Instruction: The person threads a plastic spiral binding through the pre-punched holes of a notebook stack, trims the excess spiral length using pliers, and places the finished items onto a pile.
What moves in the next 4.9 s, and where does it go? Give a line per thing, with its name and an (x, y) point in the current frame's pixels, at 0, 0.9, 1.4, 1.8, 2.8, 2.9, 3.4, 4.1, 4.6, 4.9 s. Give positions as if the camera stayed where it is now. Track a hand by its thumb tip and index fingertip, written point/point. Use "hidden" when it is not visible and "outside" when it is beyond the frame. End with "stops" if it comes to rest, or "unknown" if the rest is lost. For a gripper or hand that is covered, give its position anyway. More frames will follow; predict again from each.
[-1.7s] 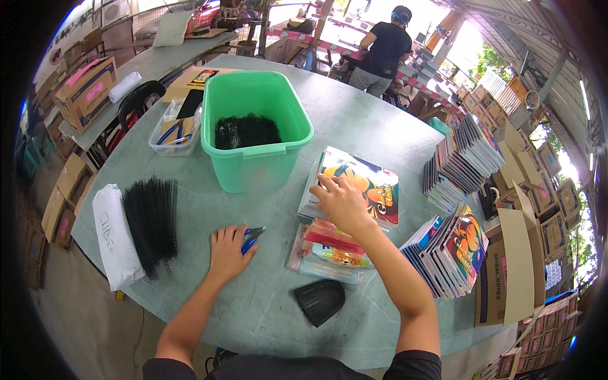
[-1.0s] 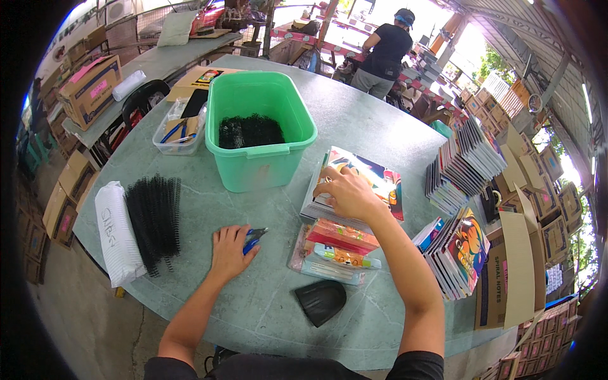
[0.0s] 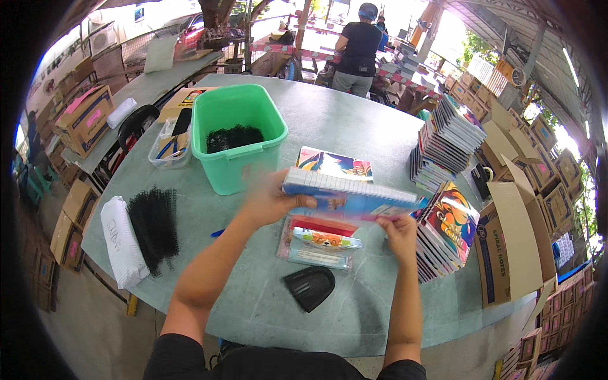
batch of unbound blue-backed notebooks: (350, 197) (319, 221) (321, 220) (323, 218) (312, 213) (326, 217) (323, 212) (323, 203) stops
black spiral coil: hidden hidden hidden hidden (148, 193) (152, 181) (229, 213) (265, 211) (247, 224) (259, 217)
left hand: (313, 200)/(308, 177) (178, 234)/(163, 228) (171, 222)/(159, 212) (136, 242)/(112, 240) (157, 193)/(152, 184) (162, 180)/(154, 165) (243, 217)/(242, 208) (281, 219)/(275, 217) (255, 220)/(256, 212) (269, 215)/(268, 206)
right hand: (374, 227)/(380, 215) (361, 208)/(364, 205) (373, 211)/(364, 218) (376, 210)/(368, 219) (317, 208)/(329, 188) (293, 217)/(293, 198) (301, 238)/(289, 227) (299, 233)/(289, 222) (272, 219)/(288, 213) (274, 213)/(290, 209)

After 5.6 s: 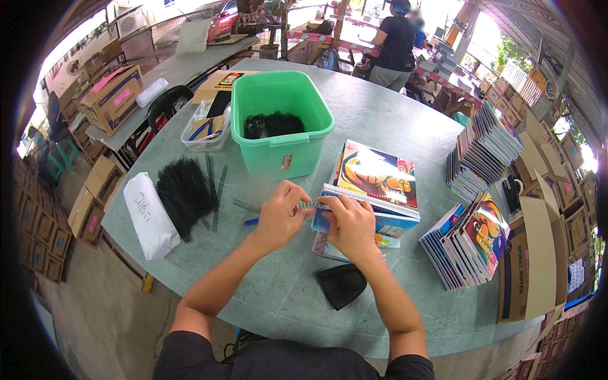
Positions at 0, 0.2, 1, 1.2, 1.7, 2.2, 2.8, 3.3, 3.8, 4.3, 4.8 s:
black rubber pad: (341, 285) (341, 285) (339, 281) (321, 226) (319, 225) (334, 220) (340, 249) (351, 254) (359, 254) (378, 258) (346, 290)
notebook with blue back and illustrated cover: (366, 220) (366, 220) (360, 222) (363, 214) (356, 217) (361, 216) (357, 215) (354, 217) (351, 218) (345, 233) (356, 221)
black spiral coil: (271, 207) (288, 203) (288, 206) (275, 192) (291, 193) (335, 194) (338, 200) (344, 207) (348, 205) (343, 229) (354, 214)
left hand: (316, 209)/(306, 198) (309, 210)/(301, 201) (336, 272)/(346, 246) (309, 226)/(321, 206) (312, 223)/(320, 208) (320, 205)/(328, 187) (341, 235)/(353, 225) (354, 244)/(367, 233) (366, 244)/(377, 234) (381, 256)/(394, 246) (372, 229)/(378, 216)
right hand: (324, 213)/(325, 205) (324, 210)/(329, 203) (354, 217)/(359, 213) (359, 212)/(363, 212) (353, 212)/(356, 213) (357, 218)/(357, 208) (391, 219)/(391, 215) (392, 220)/(390, 215) (409, 220)/(385, 217) (394, 228)/(377, 230) (388, 230)/(387, 223)

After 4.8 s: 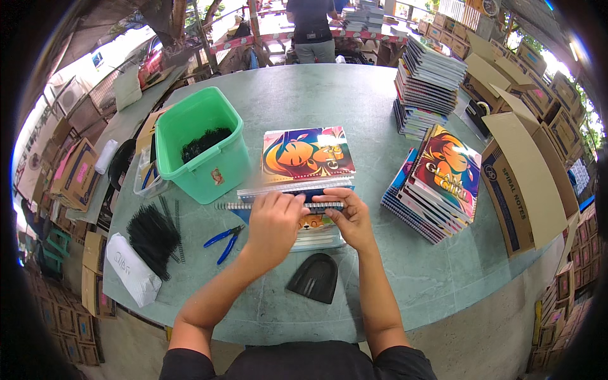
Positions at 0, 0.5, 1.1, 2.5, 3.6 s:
blue-handled pliers: (226, 240) (226, 240) (241, 240) (239, 219) (225, 243)
notebook with blue back and illustrated cover: (287, 212) (279, 213) (285, 211) (286, 210) (440, 168)
left hand: (304, 214)/(304, 199) (335, 210)/(335, 200) (231, 260)/(227, 240) (238, 230)/(243, 230) (231, 251)/(223, 239)
right hand: (325, 208)/(321, 202) (332, 212)/(327, 204) (250, 225)/(249, 209) (243, 209)/(226, 207) (269, 201)/(256, 160)

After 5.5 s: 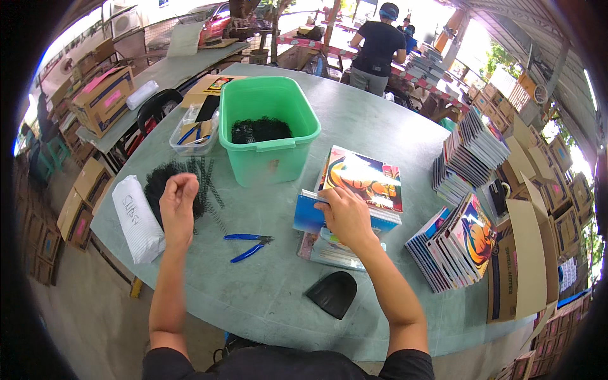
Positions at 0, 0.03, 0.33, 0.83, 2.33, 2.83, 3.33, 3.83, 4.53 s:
black rubber pad: (333, 294) (333, 294) (333, 294) (333, 294) (333, 294) (333, 294) (329, 294) (302, 242) (320, 232)
notebook with blue back and illustrated cover: hidden hidden hidden (348, 229) (349, 224) (346, 221) (338, 222) (332, 220) (345, 219)
black spiral coil: (207, 207) (213, 221) (281, 244) (262, 214) (272, 207) (270, 203) (264, 198) (262, 211) (311, 201)
left hand: (196, 179)/(201, 179) (195, 172)/(202, 171) (304, 188)/(304, 179) (284, 203)/(281, 197) (295, 204)/(289, 200) (283, 206)/(278, 202) (325, 282)/(331, 263) (292, 228)/(303, 214) (309, 220)/(317, 208)
right hand: (319, 206)/(324, 195) (318, 206)/(323, 196) (313, 218)/(310, 202) (301, 226)/(309, 219) (306, 213)/(306, 204) (302, 210)/(305, 198) (329, 218)/(333, 210) (333, 216)/(335, 214) (341, 221)/(341, 214)

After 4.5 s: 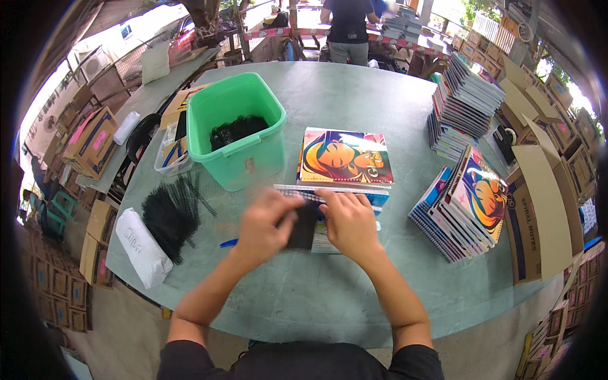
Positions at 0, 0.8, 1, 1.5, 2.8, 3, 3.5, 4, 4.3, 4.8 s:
blue-handled pliers: (229, 243) (229, 243) (229, 243) (229, 243) (229, 243) (253, 245) (261, 216) stops
black rubber pad: (301, 225) (325, 249) (336, 209) (351, 215) (333, 275) stops
notebook with blue back and illustrated cover: (328, 205) (333, 200) (333, 205) (334, 207) (325, 212) (310, 221) (296, 219) (303, 219) stops
black spiral coil: (285, 194) (303, 186) (293, 192) (308, 200) (318, 202) (309, 210) (319, 196) (334, 201) stops
left hand: (288, 214)/(292, 201) (322, 228)/(331, 216) (322, 199)/(327, 182) (336, 206)/(343, 190) (363, 233)/(362, 225) (250, 251)/(250, 234) (268, 230)/(273, 219) (271, 218)/(270, 223) (268, 215)/(272, 225) (266, 222)/(262, 222)
right hand: (324, 208)/(321, 200) (360, 207)/(359, 201) (364, 206)/(358, 204) (381, 199)/(354, 204) (366, 217)/(367, 203) (335, 228)/(334, 208) (279, 198)/(263, 188) (281, 199)/(262, 196) (280, 201)/(260, 196) (279, 203)/(273, 190)

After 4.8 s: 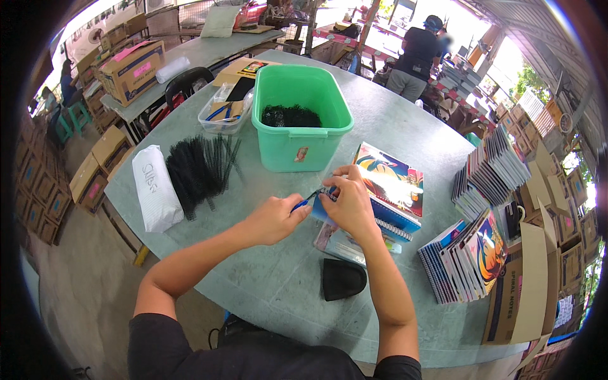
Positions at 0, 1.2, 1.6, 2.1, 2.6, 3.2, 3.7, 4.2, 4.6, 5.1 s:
blue-handled pliers: (302, 203) (252, 233) stops
batch of unbound blue-backed notebooks: (389, 213) (389, 213) (389, 213) (389, 213) (389, 213) (373, 214) stops
notebook with blue back and illustrated cover: (359, 218) (486, 203) (493, 261) (487, 249) stops
black spiral coil: (369, 215) (430, 236) (472, 234) (466, 228) (467, 230) hidden hidden hidden hidden hidden
black spiral coil: hidden hidden (237, 178) (197, 156) (215, 159) (294, 214) (314, 198) (312, 191) (275, 193) (303, 184)
left hand: (308, 210)/(300, 209) (252, 182)/(245, 165) (244, 189)/(239, 180) (198, 149)/(198, 140) (205, 142)/(214, 130) (302, 226)/(313, 208) (329, 200)/(324, 193) (329, 195)/(324, 184) (324, 197)/(317, 191) (339, 277)/(334, 260)
right hand: (326, 197)/(324, 184) (477, 206)/(486, 200) (493, 232)/(497, 227) (483, 230)/(486, 219) (494, 224)/(502, 219) (332, 203)/(343, 195) (336, 201)/(341, 194) (337, 196)/(340, 185) (336, 197)/(341, 191) (343, 199)/(350, 186)

